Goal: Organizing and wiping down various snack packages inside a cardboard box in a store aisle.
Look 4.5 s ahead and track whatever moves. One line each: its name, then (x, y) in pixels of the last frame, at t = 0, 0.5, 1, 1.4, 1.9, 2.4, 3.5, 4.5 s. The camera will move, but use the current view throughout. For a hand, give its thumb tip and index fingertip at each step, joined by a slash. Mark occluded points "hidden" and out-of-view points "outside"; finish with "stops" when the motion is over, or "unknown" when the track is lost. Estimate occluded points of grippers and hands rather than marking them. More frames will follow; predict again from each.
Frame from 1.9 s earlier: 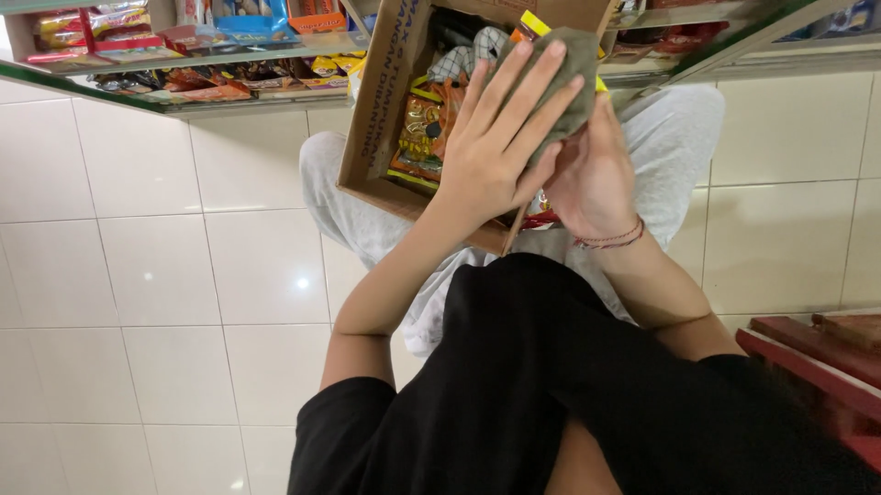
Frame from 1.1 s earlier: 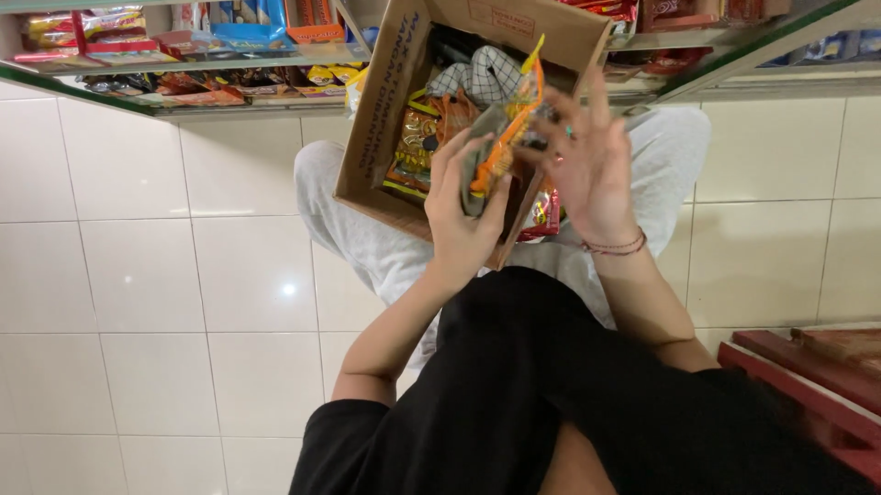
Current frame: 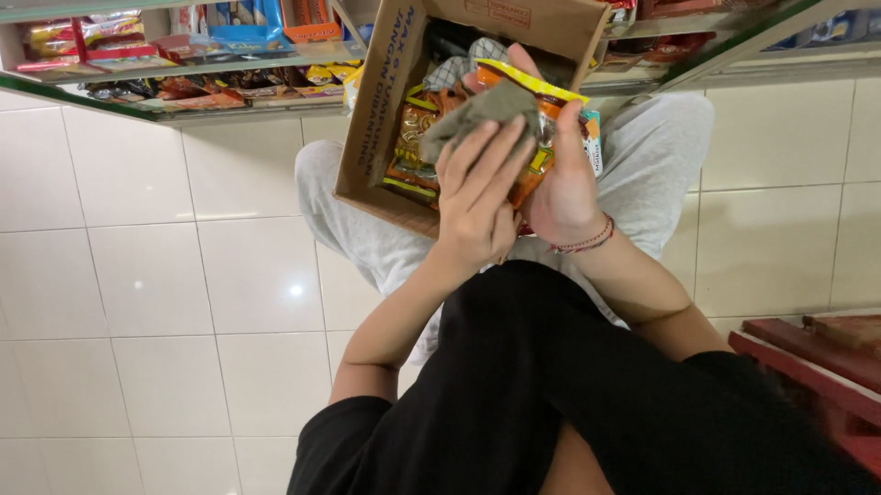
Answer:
orange and yellow snack packet: (534, 124) (529, 111) (638, 110) (646, 127) (559, 212) (643, 102) (568, 110) hidden
olive green cloth: (482, 127) (493, 140) (460, 146) (433, 151) (398, 158) stops
orange plaid cloth: (446, 103) (446, 103) (446, 103) (474, 130) (552, 94) (577, 162) (540, 178) (527, 152)
left hand: (504, 182)/(525, 137) (514, 186)/(541, 144) (444, 153)/(446, 101) (460, 153)/(461, 140) (571, 189)/(575, 114) (560, 195)/(599, 168) (547, 231)/(565, 178) (536, 198)/(568, 154)
right hand: (586, 95)/(515, 57) (586, 106)/(516, 64) (732, 81)/(670, 31) (724, 110)/(674, 57) (589, 160)/(556, 102) (698, 119)/(643, 46) (626, 136)/(548, 112) (587, 149)/(541, 122)

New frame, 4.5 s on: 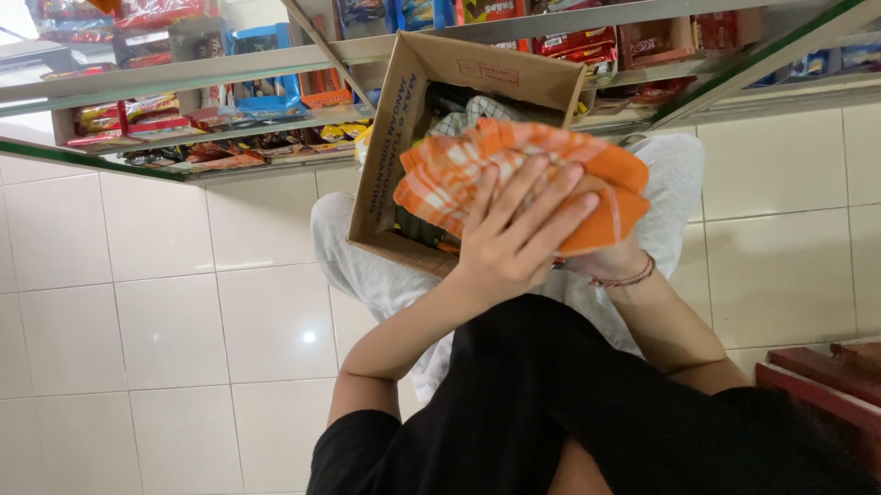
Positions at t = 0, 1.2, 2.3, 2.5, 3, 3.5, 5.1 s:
orange and yellow snack packet: hidden (550, 133) (532, 139) (531, 140) (528, 166) (532, 172) hidden
orange plaid cloth: (523, 182) (508, 199) stops
left hand: (543, 220)/(571, 179) (487, 138)/(484, 141) (467, 119)/(480, 114) (472, 131)/(480, 132) (504, 156)/(503, 152) (524, 164)/(530, 154) unknown
right hand: (592, 172)/(547, 147) (620, 119)/(607, 125) (592, 118)/(576, 123) (594, 116)/(577, 122) (534, 173)/(547, 136) (518, 204)/(536, 162) unknown

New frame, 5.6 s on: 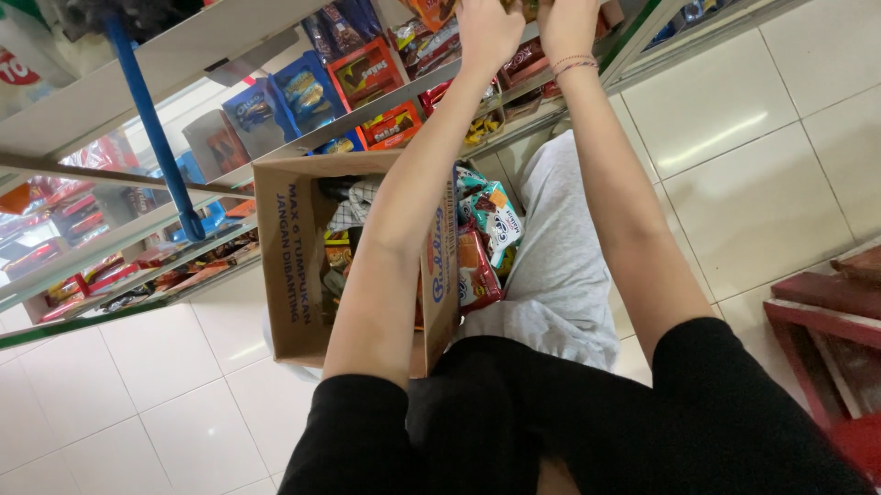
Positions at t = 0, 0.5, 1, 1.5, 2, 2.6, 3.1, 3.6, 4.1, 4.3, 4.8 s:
orange and yellow snack packet: hidden (508, 2) outside (511, 7) (495, 49) hidden hidden hidden hidden hidden hidden
orange and yellow snack packet: hidden hidden hidden hidden hidden (328, 276) (377, 323) (357, 308) (464, 242) (467, 223) (461, 217)
olive green cloth: (342, 293) (342, 293) (342, 293) (342, 293) (342, 293) (342, 293) hidden hidden hidden (369, 326) (361, 319)
orange plaid cloth: (336, 465) (336, 465) (336, 465) (336, 465) (336, 465) (379, 327) (328, 373) outside (351, 431) (351, 408) (365, 369)

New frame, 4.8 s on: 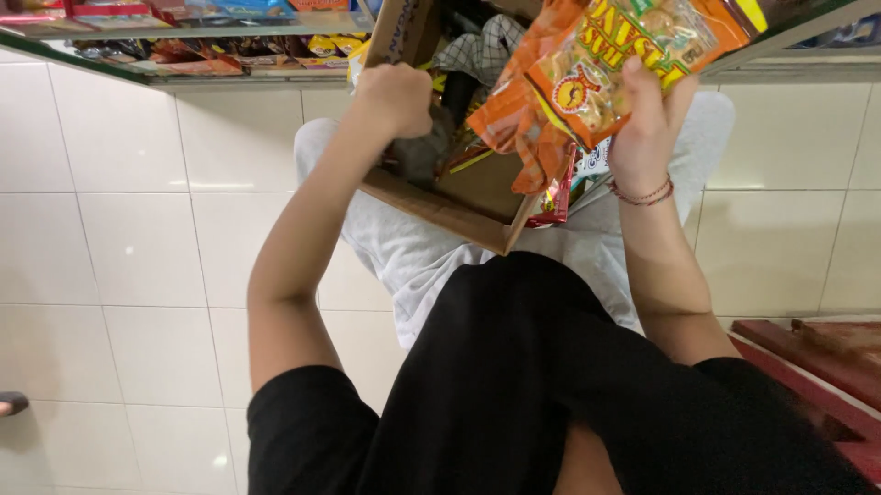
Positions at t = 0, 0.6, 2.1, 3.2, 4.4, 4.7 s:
orange and yellow snack packet: (636, 52) (559, 104) (571, 89) (575, 105) (517, 171) (554, 189)
olive green cloth: (424, 146) (522, 90) (496, 171) (496, 179) (497, 80) (539, 128)
orange plaid cloth: (523, 117) hidden hidden (444, 165) stops
left hand: (413, 115)/(408, 103) (510, 128)/(530, 77) (490, 181)/(497, 158) (516, 172)/(495, 137) (486, 108)/(494, 53) (531, 165)/(574, 122)
right hand: (636, 69)/(655, 41) (607, 92)/(540, 59) (689, 69)/(621, 14) (653, 90)/(602, 54) (564, 129)/(507, 114) (606, 107)/(557, 60)

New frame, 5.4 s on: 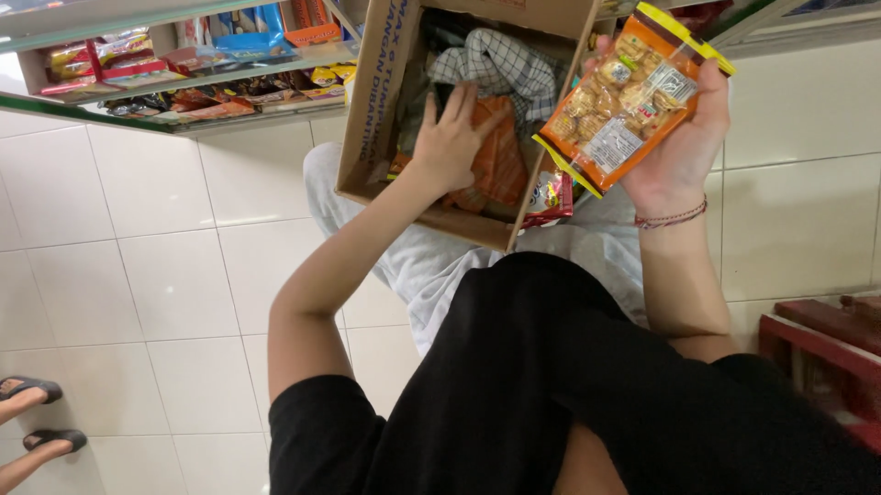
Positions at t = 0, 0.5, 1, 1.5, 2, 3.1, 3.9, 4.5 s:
orange and yellow snack packet: (630, 102) (648, 107) (569, 162) (626, 68) (591, 101) (617, 51) (591, 104) (574, 192)
orange plaid cloth: (493, 154) (481, 82) (582, 69) (607, 146) (511, 121) (571, 114) (509, 166) (443, 144)
left hand: (477, 166)/(502, 97) (461, 115)/(438, 83) (556, 126)/(573, 70) (575, 190)/(582, 166) (550, 204)/(506, 115) (576, 181)/(596, 150) (514, 215)/(533, 193) (550, 187)/(571, 92)
right hand: (719, 59)/(641, 25) (729, 94)/(713, 29) (613, 115)/(567, 73) (698, 95)/(612, 26) (684, 53)/(603, 49) (656, 123)/(601, 88) (662, 82)/(606, 66) (601, 126)/(551, 139)

